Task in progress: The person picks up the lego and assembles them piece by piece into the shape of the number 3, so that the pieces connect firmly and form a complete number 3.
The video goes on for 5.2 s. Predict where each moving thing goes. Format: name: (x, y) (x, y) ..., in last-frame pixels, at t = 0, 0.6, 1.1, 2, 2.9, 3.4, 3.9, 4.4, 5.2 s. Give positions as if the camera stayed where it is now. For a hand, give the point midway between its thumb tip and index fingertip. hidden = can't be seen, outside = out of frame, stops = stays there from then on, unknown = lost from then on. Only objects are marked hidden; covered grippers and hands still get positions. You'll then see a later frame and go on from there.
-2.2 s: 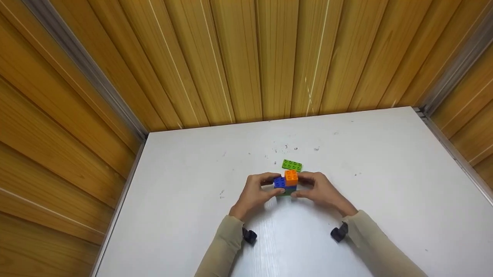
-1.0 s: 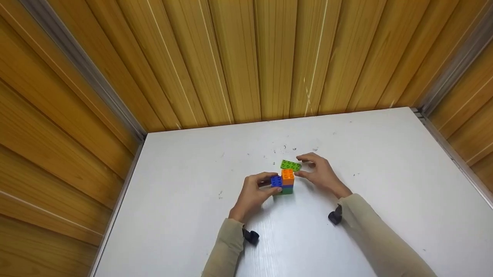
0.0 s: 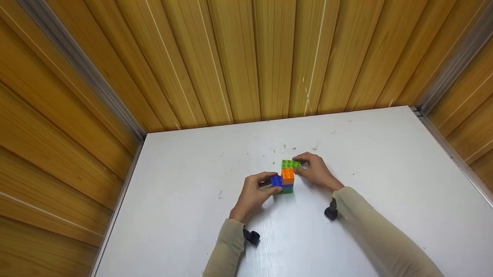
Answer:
lime green flat lego plate: (291, 164) (293, 161) (293, 159) (293, 156) (287, 161) (285, 165) (284, 170) stops
right hand: (297, 167) (299, 164) (300, 161) (300, 159) (294, 165) (292, 169) (290, 173) stops

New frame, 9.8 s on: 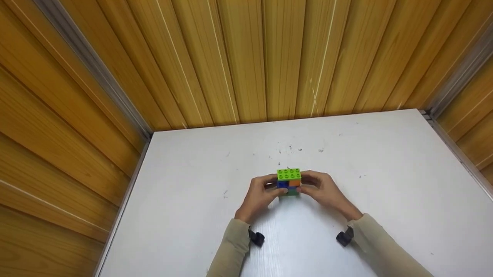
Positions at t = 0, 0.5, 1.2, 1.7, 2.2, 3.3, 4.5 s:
lime green flat lego plate: (289, 175) (289, 167) (291, 163) (288, 158) (286, 155) stops
orange, blue and green lego stack: (290, 187) (290, 183) (291, 181) (290, 177) (289, 172) (289, 166) (289, 166)
left hand: (290, 186) (290, 181) (287, 180) (287, 177) (285, 173) (285, 167) (285, 168)
right hand: (299, 185) (300, 181) (302, 179) (302, 174) (301, 172) (301, 166) (301, 167)

